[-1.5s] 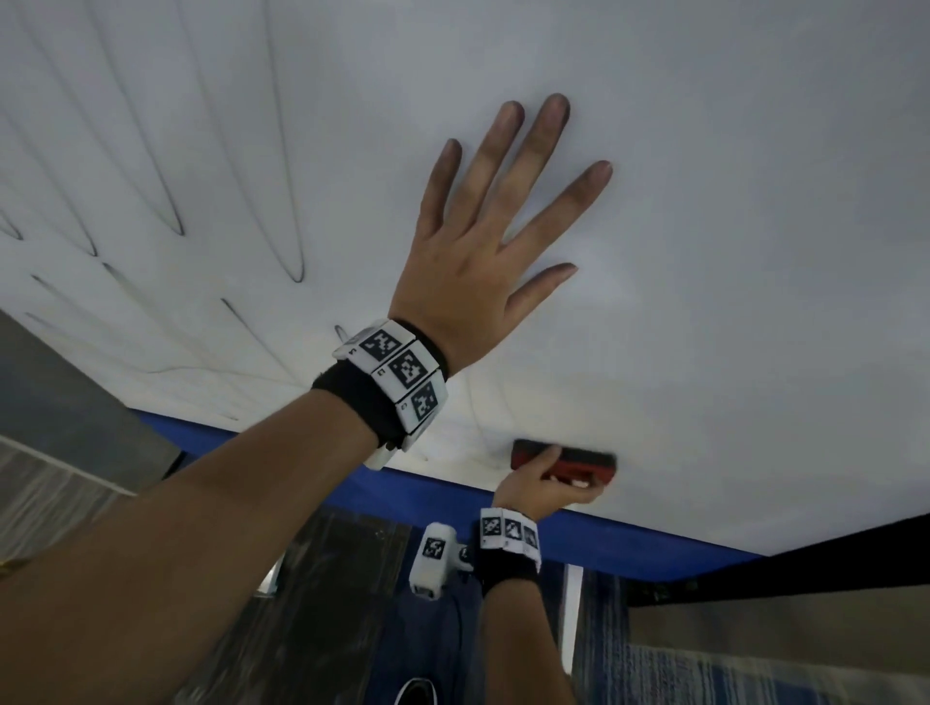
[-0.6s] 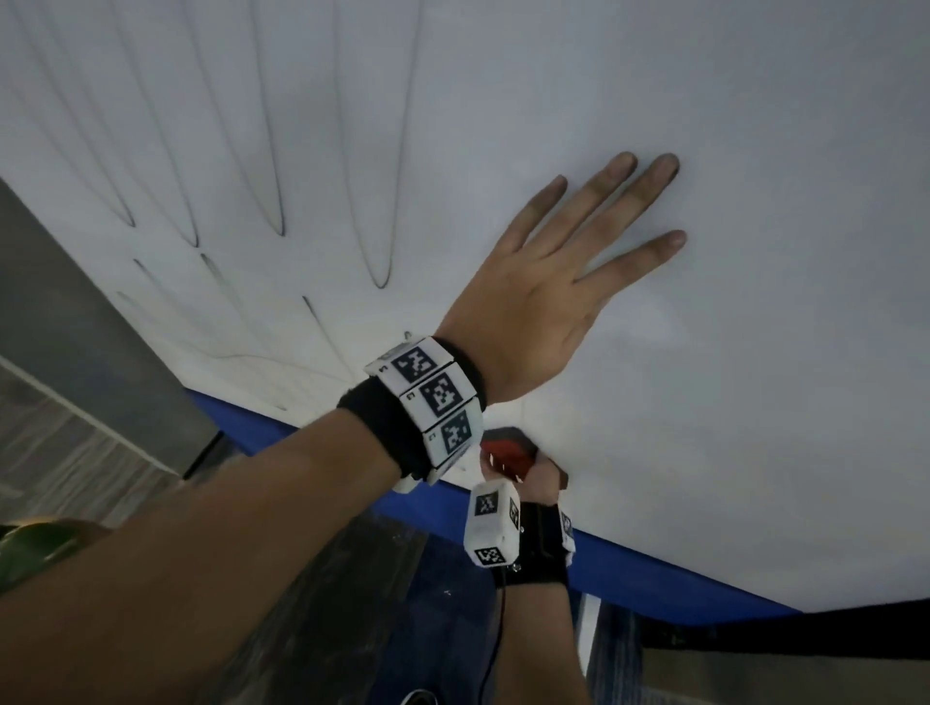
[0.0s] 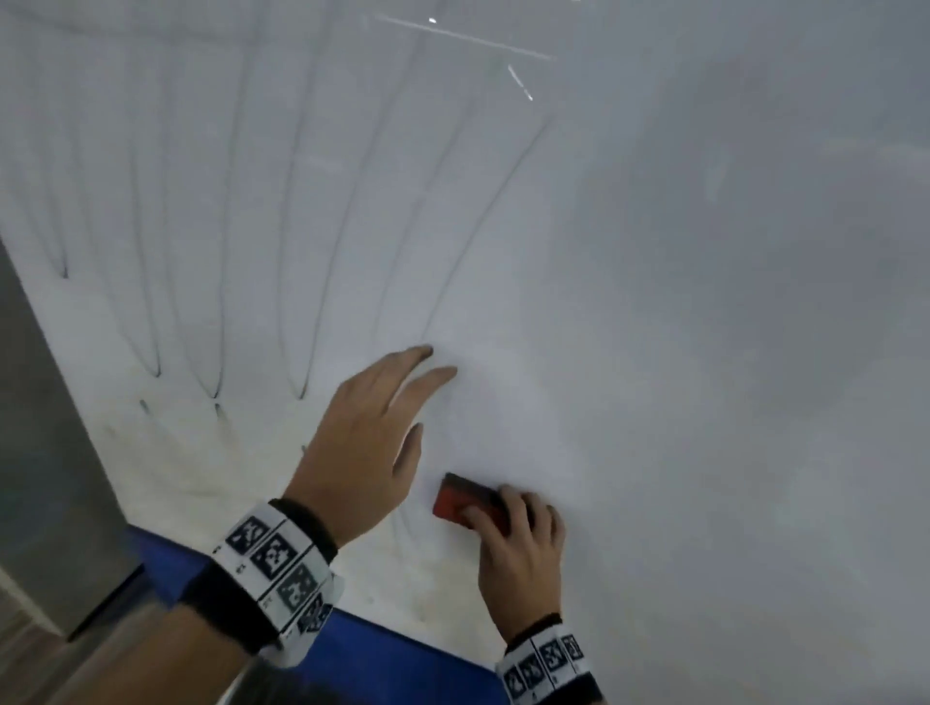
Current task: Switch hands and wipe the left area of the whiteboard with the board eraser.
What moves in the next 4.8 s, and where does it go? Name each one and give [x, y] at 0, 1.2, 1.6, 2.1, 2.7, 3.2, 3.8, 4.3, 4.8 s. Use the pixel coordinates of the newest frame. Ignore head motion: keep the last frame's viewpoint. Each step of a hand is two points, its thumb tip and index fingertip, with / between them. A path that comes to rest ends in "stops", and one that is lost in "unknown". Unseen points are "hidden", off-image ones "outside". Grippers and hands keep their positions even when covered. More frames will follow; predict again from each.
red board eraser: [480, 506] outside outside outside outside outside outside outside outside
left hand: [415, 429]/[449, 366] [613, 25]/outside outside outside outside outside outside outside outside
right hand: [493, 535]/[469, 511] outside outside outside outside outside outside outside outside

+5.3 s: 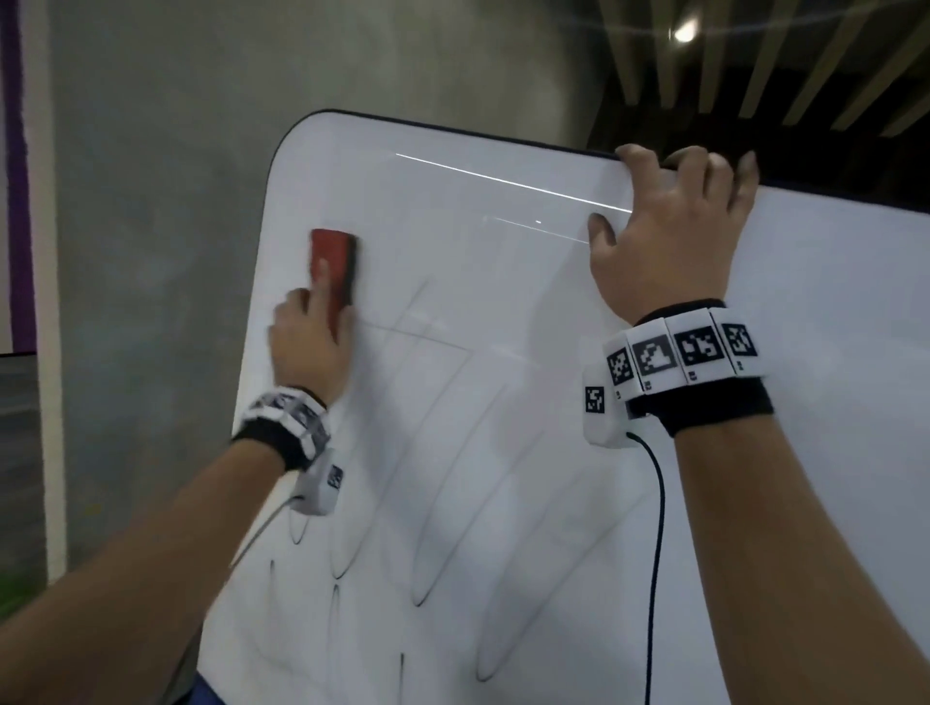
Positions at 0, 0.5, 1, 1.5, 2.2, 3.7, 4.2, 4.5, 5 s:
red board eraser: [333, 273] [367, 282] [426, 319] [472, 350] [661, 628] [424, 595] [381, 486] [447, 621] [492, 493]
left hand: [347, 308]/[318, 265] [388, 318]/[356, 275] [432, 362]/[411, 311] [485, 388]/[460, 340] [637, 662]/[659, 626] [452, 625]/[414, 588] [408, 511]/[373, 480] [460, 664]/[439, 620] [483, 532]/[478, 489]
right hand: [604, 209]/[637, 150] [608, 212]/[640, 148] [674, 340]/[712, 243] [725, 393]/[806, 302] [752, 404]/[799, 324] [707, 504]/[764, 425] [654, 503]/[706, 434] [649, 497]/[702, 434] [636, 498]/[695, 432]

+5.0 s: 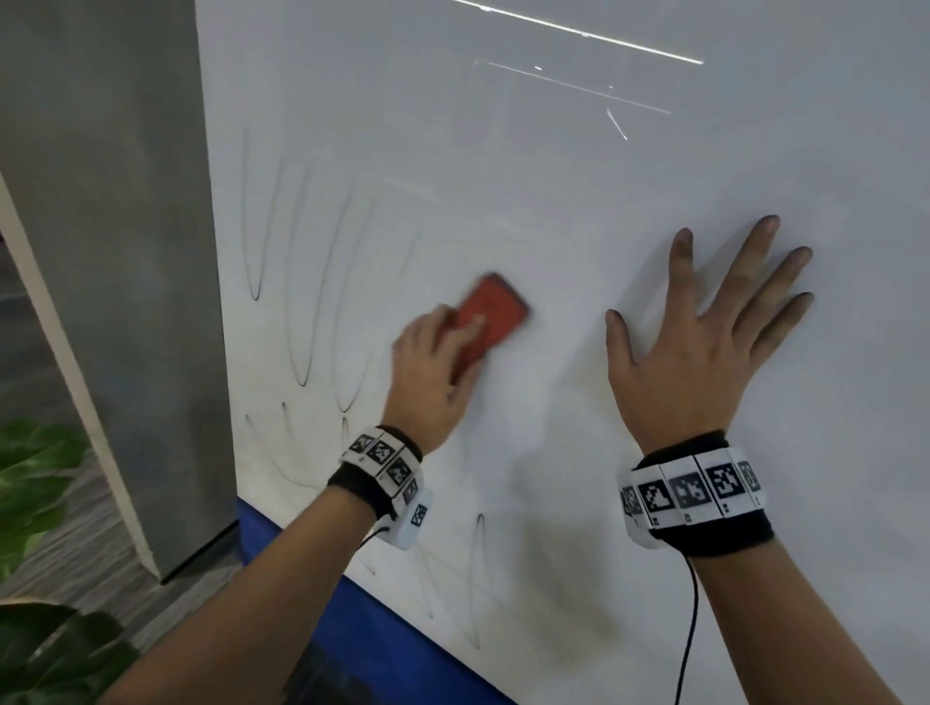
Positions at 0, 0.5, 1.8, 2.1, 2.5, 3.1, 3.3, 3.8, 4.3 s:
red board eraser: [482, 321] [448, 240] [219, 245] [356, 284] [273, 280] [407, 338] [283, 314] [286, 381] [296, 363]
left hand: [474, 358]/[468, 318] [454, 284]/[439, 238] [245, 255]/[214, 245] [358, 313]/[342, 277] [296, 296]/[267, 281] [404, 365]/[391, 329] [310, 330]/[280, 312] [306, 390]/[281, 381] [318, 372]/[291, 359]
right hand: [623, 310]/[691, 237] [533, 280]/[548, 180] [444, 248]/[472, 135] [443, 246]/[470, 137] [442, 249]/[467, 143] [444, 249]/[467, 151] [448, 248]/[469, 152] [462, 273]/[473, 181] [508, 333]/[497, 257]

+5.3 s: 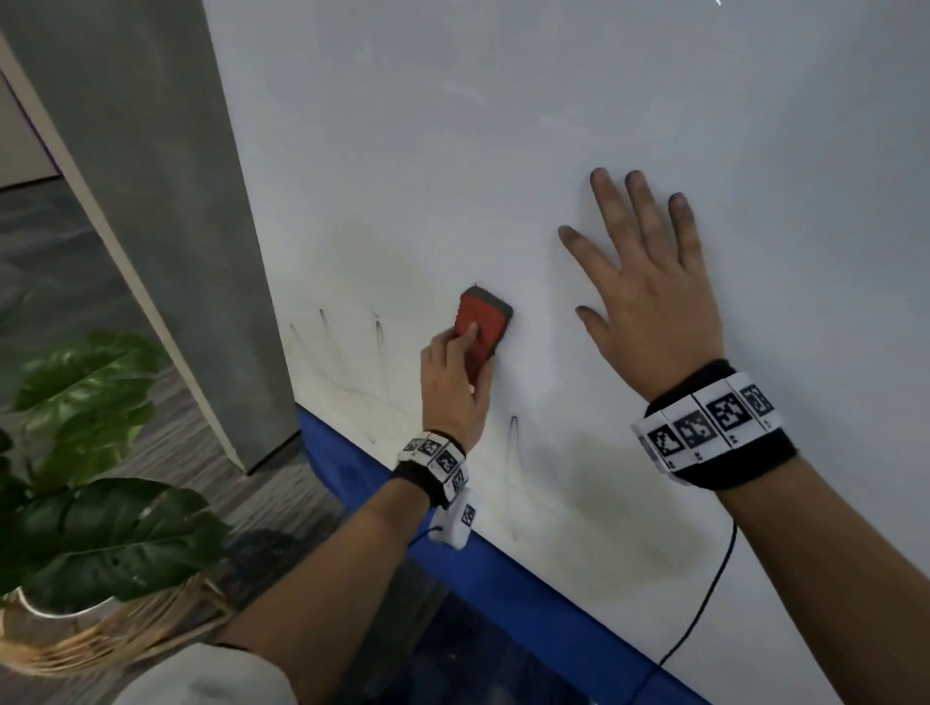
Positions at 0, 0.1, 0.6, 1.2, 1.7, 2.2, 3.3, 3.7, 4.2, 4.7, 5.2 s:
red board eraser: [478, 330] [423, 301] [461, 356] [512, 464] [549, 486] [583, 496] [517, 457] [483, 484] [464, 476] [459, 469] [434, 467]
left hand: [491, 360]/[471, 329] [443, 330]/[419, 306] [471, 384]/[455, 361] [531, 466]/[502, 456] [570, 491]/[535, 479] [609, 517]/[576, 492] [536, 464]/[504, 449] [497, 484]/[474, 481] [478, 475]/[455, 472] [471, 469]/[450, 468] [444, 458]/[423, 458]
right hand: [590, 301]/[578, 220] [603, 312]/[590, 231] [657, 373]/[628, 307] [672, 434]/[660, 366] [676, 450]/[679, 393] [687, 460]/[693, 408] [622, 467]/[615, 423] [600, 448]/[585, 413] [567, 435]/[570, 384] [574, 440]/[568, 390] [557, 413]/[546, 359]

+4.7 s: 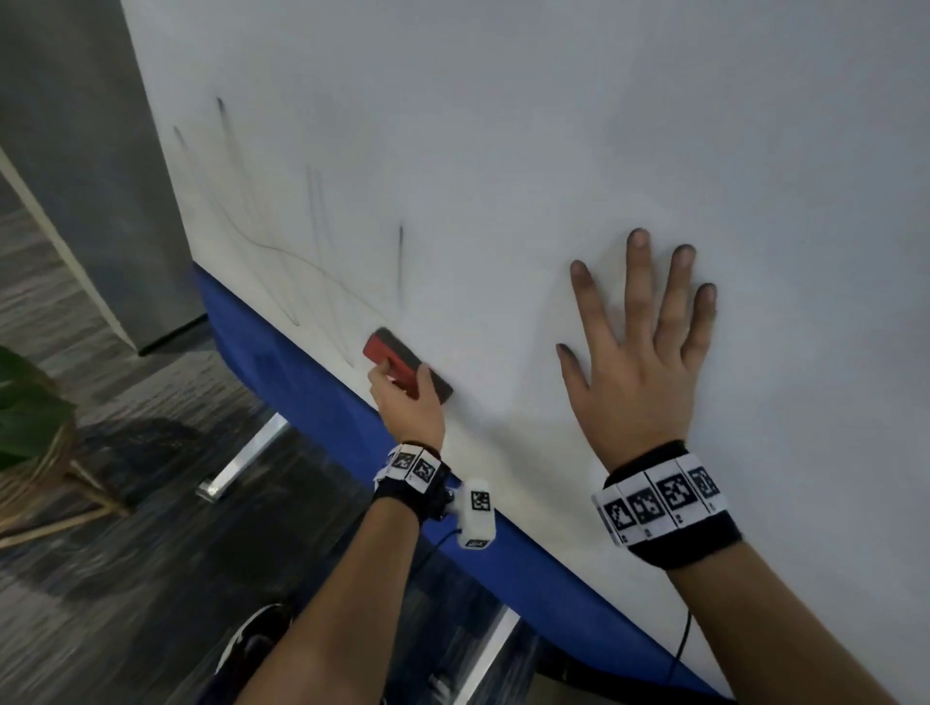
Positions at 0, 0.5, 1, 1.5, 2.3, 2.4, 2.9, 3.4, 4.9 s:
red board eraser: [407, 366] [375, 360] [373, 295] [350, 298] [376, 383] [367, 372] [374, 407] [428, 431] [288, 242]
left hand: [423, 368]/[396, 364] [388, 350]/[362, 349] [399, 301]/[363, 285] [363, 286]/[339, 291] [382, 374]/[367, 381] [370, 356]/[356, 366] [372, 395]/[359, 405] [420, 410]/[405, 426] [301, 254]/[267, 237]
right hand: [576, 337]/[591, 260] [564, 294]/[572, 204] [512, 243]/[513, 135] [496, 237]/[503, 133] [449, 231]/[437, 130] [449, 230]/[439, 130] [445, 230]/[436, 137] [446, 240]/[433, 149] [376, 189]/[347, 88]

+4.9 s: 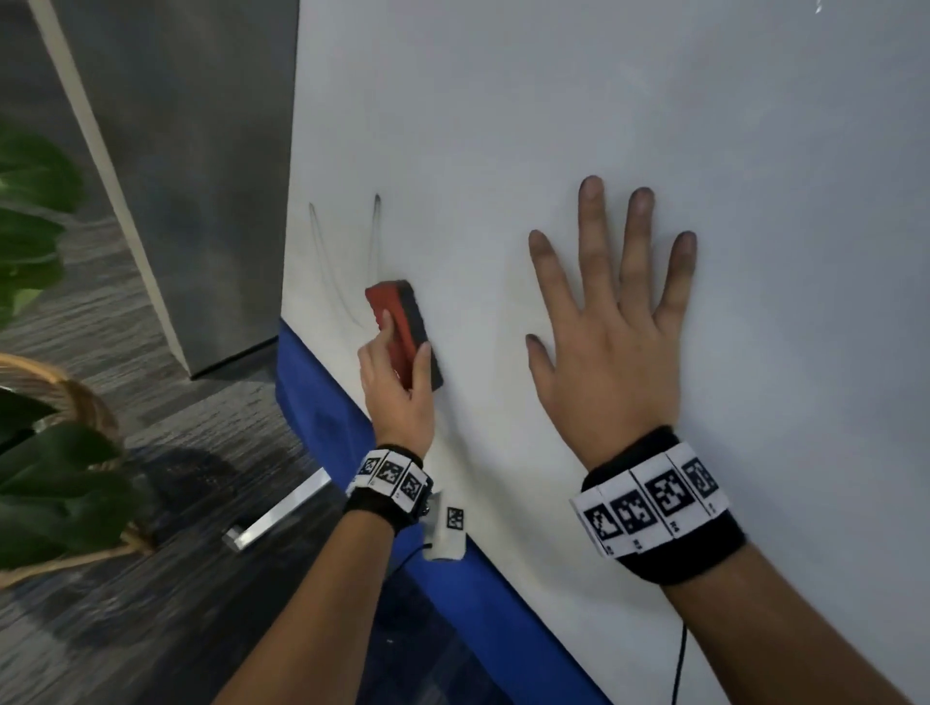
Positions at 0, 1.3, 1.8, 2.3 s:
red board eraser: [403, 336] [321, 220] [397, 459] outside
left hand: [415, 352]/[380, 327] [327, 211]/[297, 211] [402, 432]/[392, 445] outside
right hand: [548, 326]/[554, 227] [521, 324]/[526, 230] [546, 349]/[535, 258] unknown

